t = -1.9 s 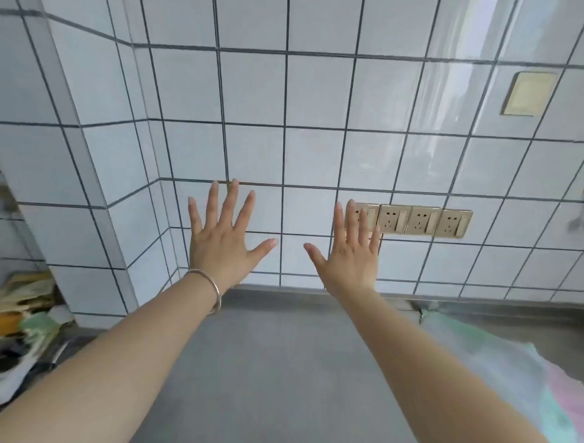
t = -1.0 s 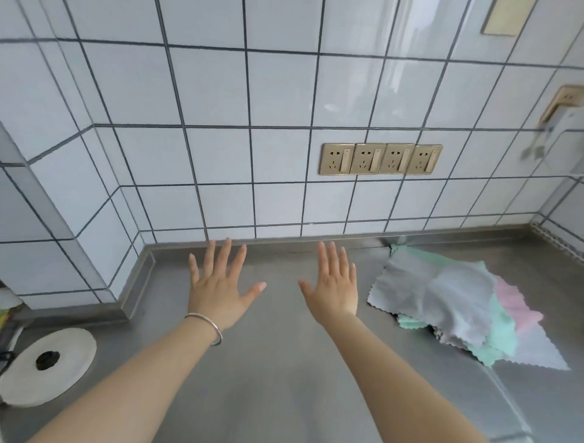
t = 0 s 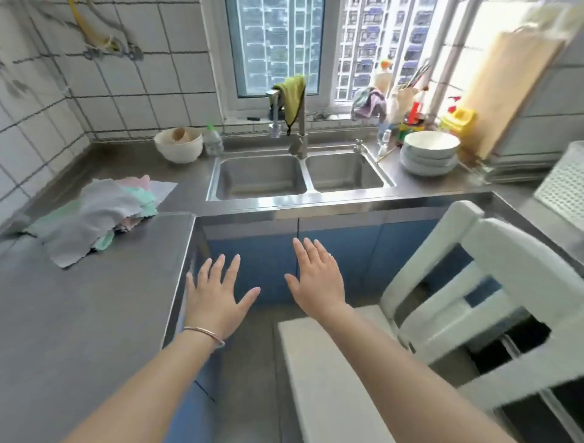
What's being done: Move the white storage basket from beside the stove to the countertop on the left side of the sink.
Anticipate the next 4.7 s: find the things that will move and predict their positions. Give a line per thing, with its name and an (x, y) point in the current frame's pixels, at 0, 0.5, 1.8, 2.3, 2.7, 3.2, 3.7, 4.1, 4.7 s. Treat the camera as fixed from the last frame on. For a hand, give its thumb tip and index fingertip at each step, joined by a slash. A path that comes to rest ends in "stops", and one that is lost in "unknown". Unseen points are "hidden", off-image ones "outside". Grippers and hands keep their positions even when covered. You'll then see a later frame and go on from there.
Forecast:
white perforated storage basket: (568, 185) (568, 185) (568, 185) outside outside (566, 172) (472, 164) (353, 255) outside
left hand: (257, 283)/(235, 251) outside outside outside outside (581, 127)/(562, 139) (493, 116)/(521, 127) (318, 307)/(365, 315) outside
right hand: (286, 267)/(297, 233) outside outside outside outside outside outside (482, 157)/(477, 175) (206, 308)/(217, 331)

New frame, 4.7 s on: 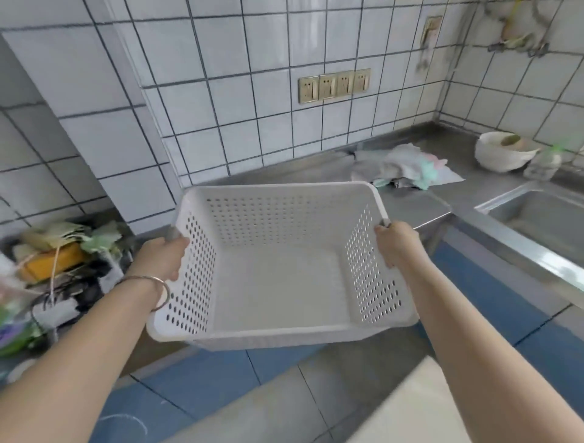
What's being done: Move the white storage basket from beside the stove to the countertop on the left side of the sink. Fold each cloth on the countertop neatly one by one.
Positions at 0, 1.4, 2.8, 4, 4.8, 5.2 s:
white perforated storage basket: (283, 267) (252, 187) (234, 182) stops
purple and gray cloth: (388, 164) (388, 164) (388, 164) (361, 136) (348, 212) (358, 222)
left hand: (187, 238)/(180, 250) (189, 175)/(197, 180) (367, 160)/(366, 161) (349, 115)/(344, 111) (334, 222)/(336, 212) (337, 227)/(332, 221)
right hand: (382, 226)/(375, 241) (288, 146)/(288, 150) (386, 177)/(385, 170) (387, 107)/(394, 106) (388, 209)/(381, 213) (396, 209)/(404, 203)

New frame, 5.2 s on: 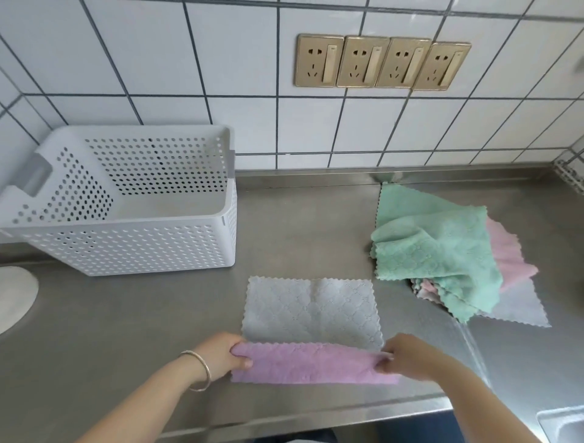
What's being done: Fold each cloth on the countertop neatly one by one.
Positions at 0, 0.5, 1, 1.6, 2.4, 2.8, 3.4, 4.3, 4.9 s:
purple and gray cloth: (313, 338) (311, 320) (312, 318) (313, 314) (313, 307) (295, 305) (279, 305) (278, 310) (274, 219)
left hand: (251, 361)/(238, 359) (252, 298)/(246, 295) (254, 291)/(249, 286) (262, 294)/(250, 280) (332, 325)/(334, 298) (345, 284)/(342, 298) (256, 298)/(256, 282) (276, 352)/(272, 312) (278, 235)/(266, 218)
right hand: (378, 367)/(397, 369) (369, 302)/(378, 315) (369, 296)/(372, 305) (373, 294)/(382, 296) (372, 336)/(379, 335) (335, 314)/(331, 311) (288, 365)/(289, 294) (290, 349)/(286, 323) (279, 240)/(278, 224)

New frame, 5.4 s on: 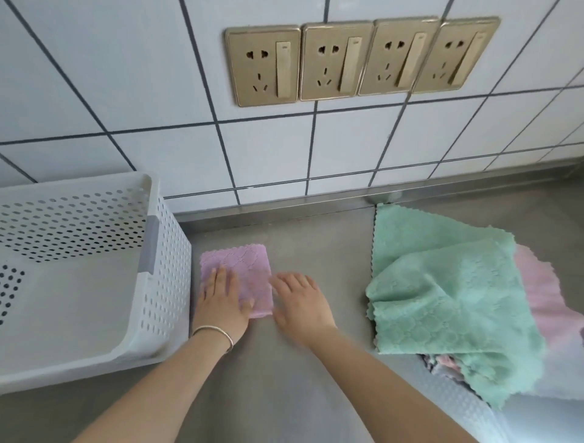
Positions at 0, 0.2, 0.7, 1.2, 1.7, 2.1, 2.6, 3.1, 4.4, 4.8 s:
mint green and pink cloth: (456, 306) (456, 306) (460, 308) (471, 306) (417, 370) outside (259, 357) (292, 414) (304, 421) (306, 422)
left hand: (246, 294)/(233, 265) (303, 326)/(303, 300) (386, 289)/(377, 305) (429, 285)/(402, 280) (385, 343)/(414, 317) outside/(313, 422) (138, 361)/(169, 341) outside (219, 391)/(211, 385) (222, 408)/(213, 391)
right hand: (276, 304)/(270, 282) (366, 327)/(367, 314) (409, 342)/(417, 333) (416, 341)/(424, 337) (422, 362)/(426, 322) (345, 407)/(324, 371) (339, 320)/(363, 327) outside (381, 387)/(390, 411) (386, 391)/(393, 390)

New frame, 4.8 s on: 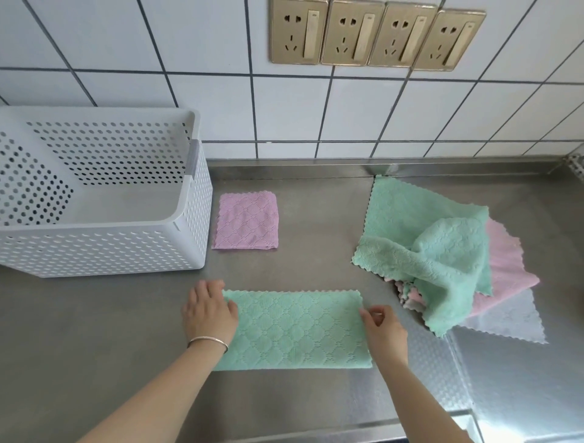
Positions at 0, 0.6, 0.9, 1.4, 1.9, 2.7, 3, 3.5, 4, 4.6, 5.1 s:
mint green and pink cloth: (294, 330) (292, 334) (276, 344) (252, 359) (234, 346) (227, 334) (150, 338) (28, 320) (24, 328) (95, 319) (95, 319)
pink and mint green cloth: (433, 267) (433, 267) (433, 267) (433, 267) (433, 267) (433, 267) (433, 267) (433, 267) (433, 267) (433, 267) (432, 254)
left hand: (228, 308)/(223, 294) (313, 349)/(314, 306) (333, 316)/(342, 315) (278, 301)/(276, 311) (214, 316)/(212, 314) (247, 352)/(230, 320) (191, 347)/(164, 326) (98, 333)/(63, 303) (86, 331)/(53, 306) (351, 291)/(356, 276) (381, 289)/(397, 263)
right hand: (362, 309)/(368, 311) (356, 353)/(360, 355) (327, 373)/(338, 354) (277, 368)/(280, 335) (266, 373)/(252, 322) (261, 362)/(269, 327) (200, 365)/(211, 320) (104, 352)/(131, 326) (97, 351)/(107, 308) (419, 306)/(416, 293) (448, 303)/(446, 283)

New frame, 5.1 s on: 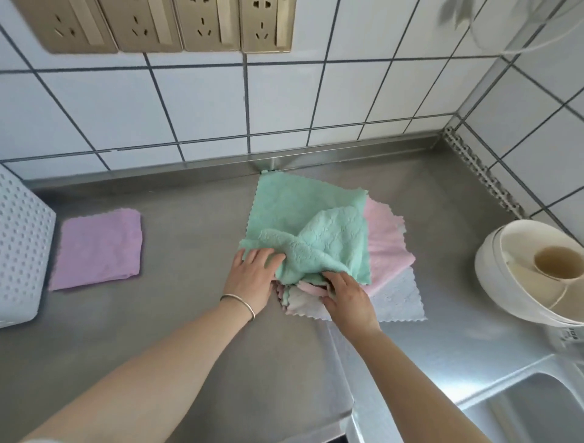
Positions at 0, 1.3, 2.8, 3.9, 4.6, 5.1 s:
pink and mint green cloth: (315, 248) (221, 248) (158, 370) (166, 358) (155, 364) (148, 369)
left hand: (262, 297)/(276, 266) (111, 205)/(117, 200) (77, 359)/(89, 348) (137, 369)/(140, 330) (194, 380)/(196, 334) (192, 360)/(201, 329)
right hand: (327, 299)/(324, 279) (298, 191)/(282, 189) (227, 328)/(225, 335) (245, 322)/(259, 308) (232, 363)/(233, 375) (241, 346)/(241, 365)

